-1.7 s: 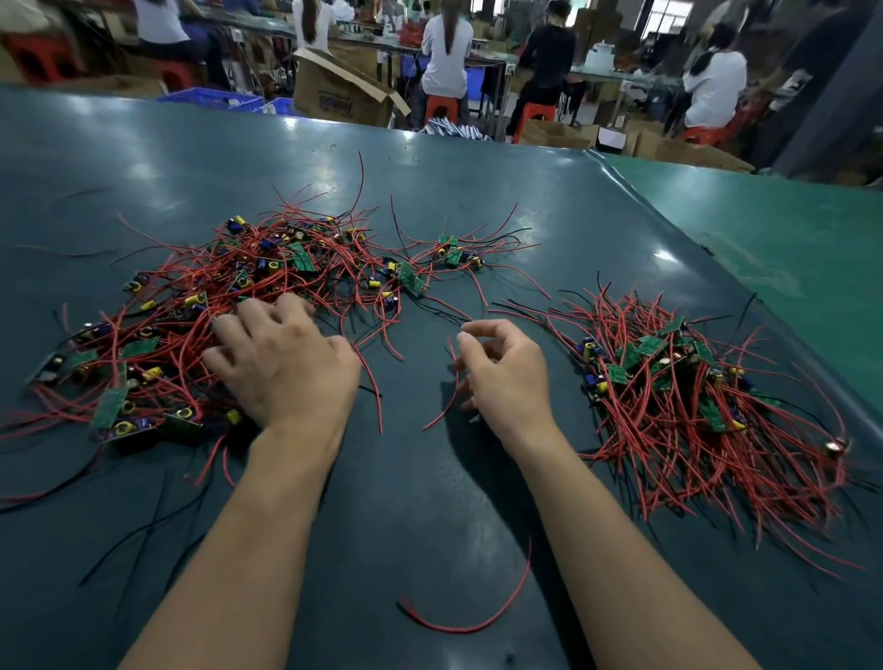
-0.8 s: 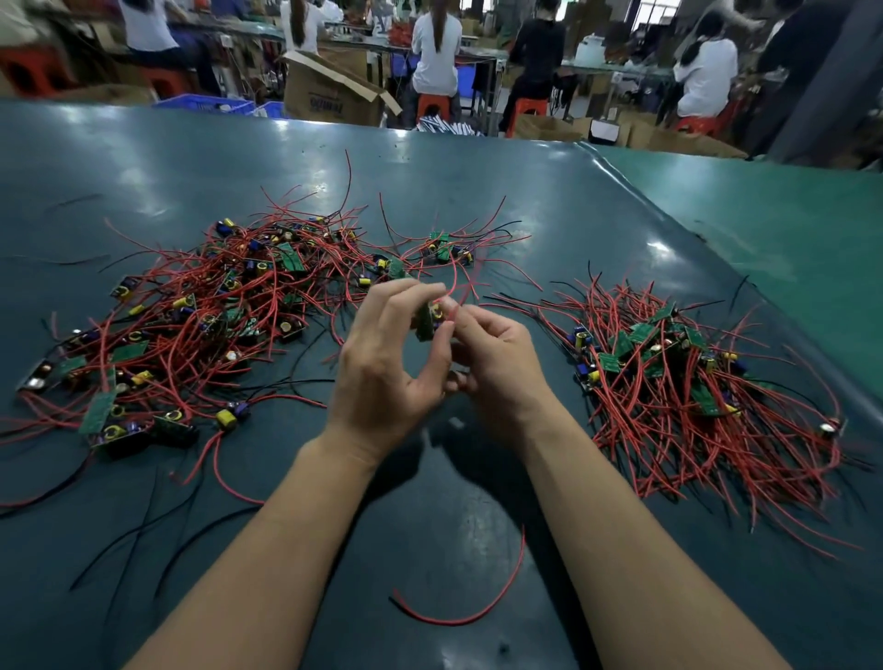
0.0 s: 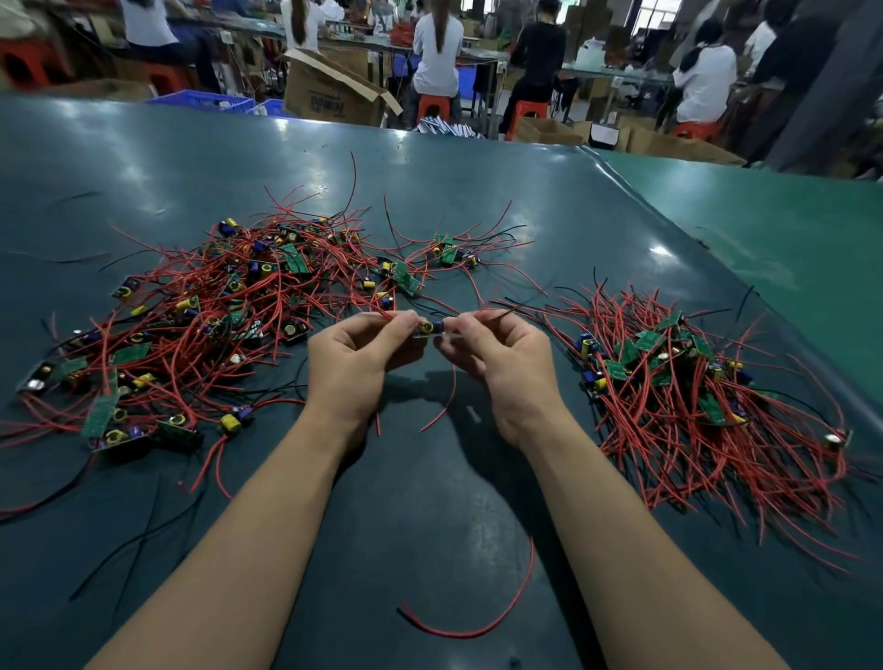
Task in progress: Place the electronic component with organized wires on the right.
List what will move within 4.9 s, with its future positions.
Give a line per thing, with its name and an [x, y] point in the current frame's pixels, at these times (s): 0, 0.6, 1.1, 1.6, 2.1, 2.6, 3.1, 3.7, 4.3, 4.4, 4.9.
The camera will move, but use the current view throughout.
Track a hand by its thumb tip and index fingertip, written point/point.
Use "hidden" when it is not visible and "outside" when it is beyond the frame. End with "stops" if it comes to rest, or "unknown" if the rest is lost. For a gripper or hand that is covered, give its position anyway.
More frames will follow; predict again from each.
small green circuit board with red and black wires: [429, 329] [444, 325] [452, 326] [436, 314] [445, 323] [388, 293] [423, 322] [452, 317] [436, 303] [451, 315] [610, 280]
left hand: [411, 319]/[415, 322] [452, 341]/[442, 319] [463, 341]/[451, 320] [446, 324]/[436, 315] [454, 331]/[444, 317] [398, 301]/[385, 285] [434, 319]/[426, 302] [457, 323]/[450, 297] [441, 309]/[434, 281] [443, 324]/[447, 293] [375, 308]/[377, 307]
right hand: [456, 321]/[459, 322] [456, 324]/[450, 326] [564, 290]/[553, 299] [621, 296]/[587, 300] [493, 302]/[485, 315] [547, 292]/[544, 288] [432, 326]/[431, 312] [517, 280]/[508, 289] [480, 301]/[464, 333] [447, 319]/[431, 344] [626, 268]/[587, 291]

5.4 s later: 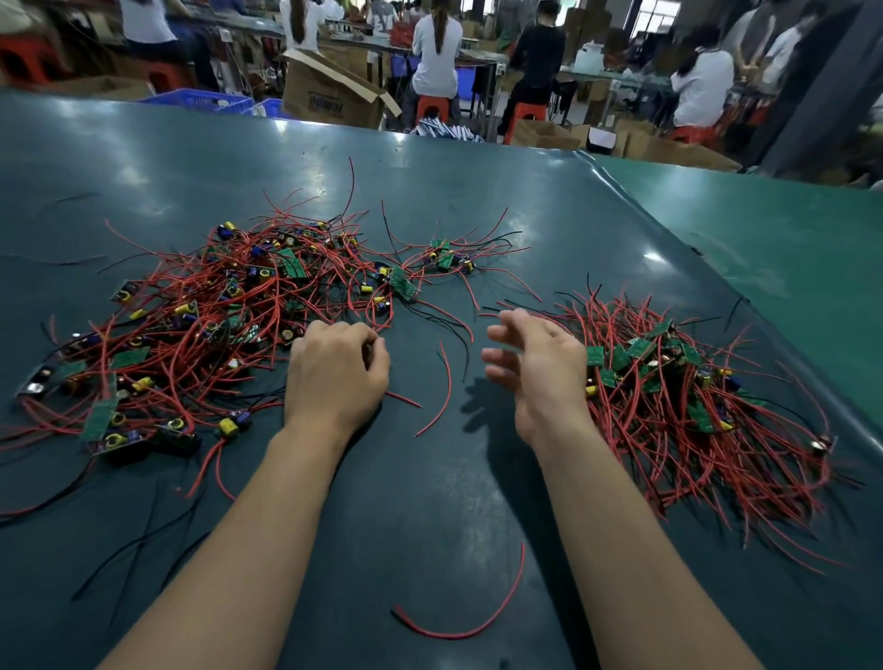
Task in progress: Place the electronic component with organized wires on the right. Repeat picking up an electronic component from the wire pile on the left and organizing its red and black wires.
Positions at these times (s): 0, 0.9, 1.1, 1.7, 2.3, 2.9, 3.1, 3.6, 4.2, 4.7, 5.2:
small green circuit board with red and black wires: hidden hidden hidden hidden hidden [304, 316] [398, 321] [433, 355] [432, 339] [423, 342] [430, 354]
left hand: [379, 335]/[372, 345] [317, 345]/[289, 331] [313, 352]/[300, 323] [329, 370]/[294, 326] [310, 370]/[286, 322] [317, 322]/[301, 270] [388, 327]/[394, 286] [445, 338]/[415, 349] [420, 336]/[409, 331] [413, 335]/[415, 343] [424, 346]/[423, 358]
right hand: [510, 315]/[500, 320] [438, 328]/[437, 364] [440, 329]/[441, 368] [451, 330]/[449, 371] [454, 334]/[453, 376] [452, 332]/[447, 368] [442, 321]/[429, 357] [437, 337]/[433, 336] [451, 338]/[450, 334] [475, 320]/[464, 326] [525, 326]/[532, 302]

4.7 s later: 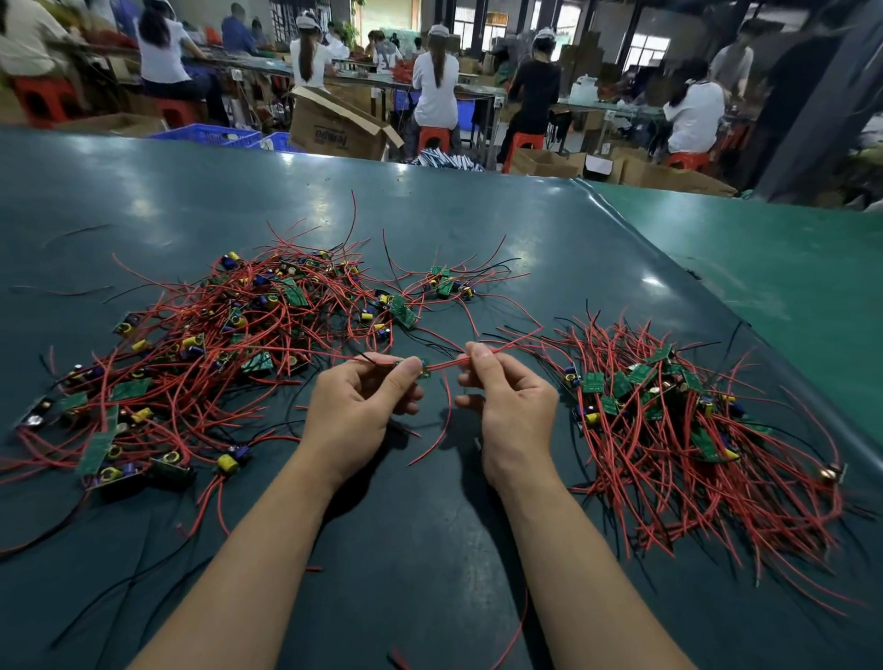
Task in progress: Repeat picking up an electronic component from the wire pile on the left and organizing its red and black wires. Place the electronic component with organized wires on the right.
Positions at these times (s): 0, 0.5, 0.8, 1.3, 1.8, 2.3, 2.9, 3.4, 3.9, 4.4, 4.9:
small green circuit board with red and black wires: [422, 370] [429, 382] [426, 377] [423, 370] [384, 354] [388, 368] [409, 375] [389, 367] [465, 354] [612, 394] [612, 394]
left hand: [412, 363]/[414, 372] [423, 375]/[422, 386] [418, 368]/[419, 383] [415, 366]/[416, 376] [378, 343]/[381, 360] [414, 365]/[377, 373] [448, 391]/[416, 367] [432, 379]/[397, 356] [404, 363]/[399, 350] [329, 354]/[316, 339] [302, 380]/[289, 361]
right hand: [474, 348]/[462, 354] [524, 353]/[530, 329] [556, 347]/[539, 338] [468, 349]/[455, 361] [567, 354]/[546, 351] [419, 370]/[415, 360] [491, 340]/[488, 360] [575, 344]/[542, 348] [479, 345]/[474, 375] [524, 345]/[504, 365] [479, 352]/[460, 377]

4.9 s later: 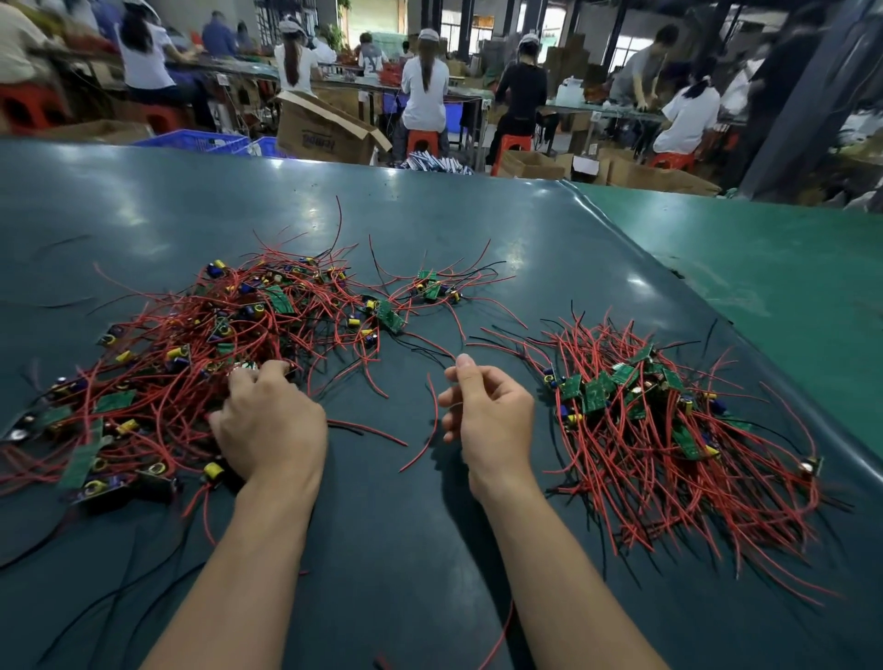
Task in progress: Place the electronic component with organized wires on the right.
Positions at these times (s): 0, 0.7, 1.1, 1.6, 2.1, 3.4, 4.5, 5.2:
small green circuit board with red and black wires: [244, 367] [236, 373] [276, 369] [431, 390] [421, 395] [392, 373] [408, 382] [342, 354]
left hand: [287, 388]/[274, 369] [293, 389]/[289, 367] [300, 364]/[277, 364] [439, 389]/[423, 361] [409, 381]/[414, 382] [385, 356]/[392, 375] [405, 368]/[405, 388] [346, 342]/[337, 363]
right hand: [462, 356]/[444, 382] [445, 365]/[429, 390] [442, 362]/[426, 388] [436, 355]/[419, 365] [429, 363]/[429, 368] [451, 352]/[446, 362] [422, 366]/[419, 377] [537, 361]/[515, 363]

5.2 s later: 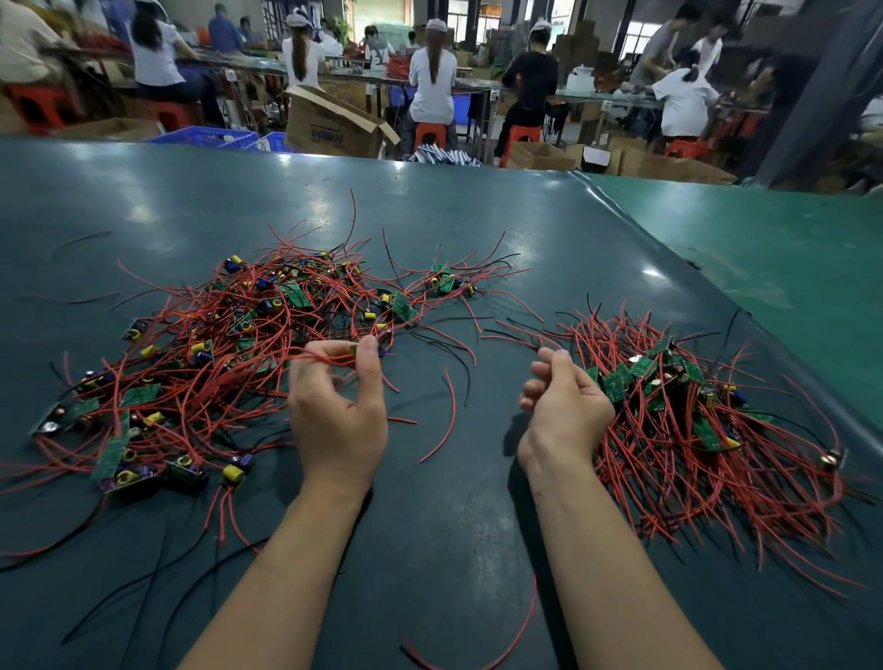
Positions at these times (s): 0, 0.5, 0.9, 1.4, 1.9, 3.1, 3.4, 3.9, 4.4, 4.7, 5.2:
small green circuit board with red and black wires: [370, 345] [405, 362] [433, 364] [449, 364] [436, 369] [440, 371] [443, 371] [441, 368] [451, 375] [444, 378] [387, 339]
left hand: [369, 334]/[360, 355] [424, 361]/[409, 355] [430, 373]/[437, 343] [444, 375]/[444, 348] [432, 376]/[432, 352] [435, 380]/[435, 353] [437, 382]/[441, 356] [435, 377]/[437, 351] [445, 386]/[449, 359] [440, 385]/[442, 357] [386, 346]/[389, 325]
right hand: [556, 353]/[535, 355] [419, 387]/[397, 370] [443, 356]/[429, 360] [528, 335]/[524, 351] [461, 363]/[471, 352] [508, 338]/[494, 356] [456, 354]/[445, 364] [534, 341]/[508, 355] [560, 347]/[538, 371] [568, 333]/[557, 380] [512, 328]/[478, 368]

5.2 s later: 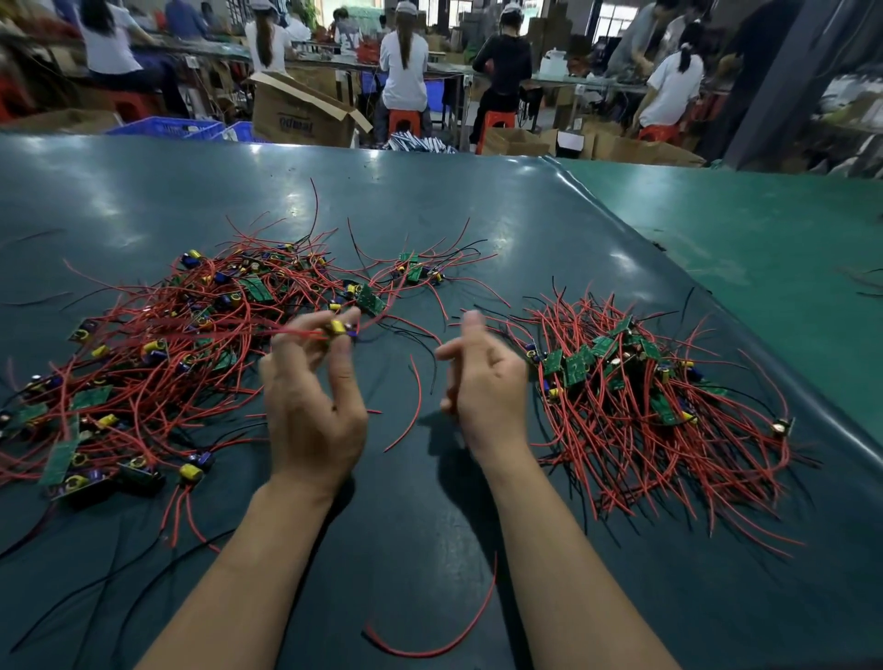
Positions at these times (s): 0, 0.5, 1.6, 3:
small green circuit board with red and black wires: [341, 329] [403, 357] [376, 344] [581, 350]
left hand: [341, 337]/[342, 315] [405, 358]/[398, 345] [356, 331]/[374, 361] [332, 327]/[364, 350]
right hand: [471, 314]/[439, 355] [412, 341]/[409, 351] [374, 361]/[379, 328] [485, 335]/[481, 346]

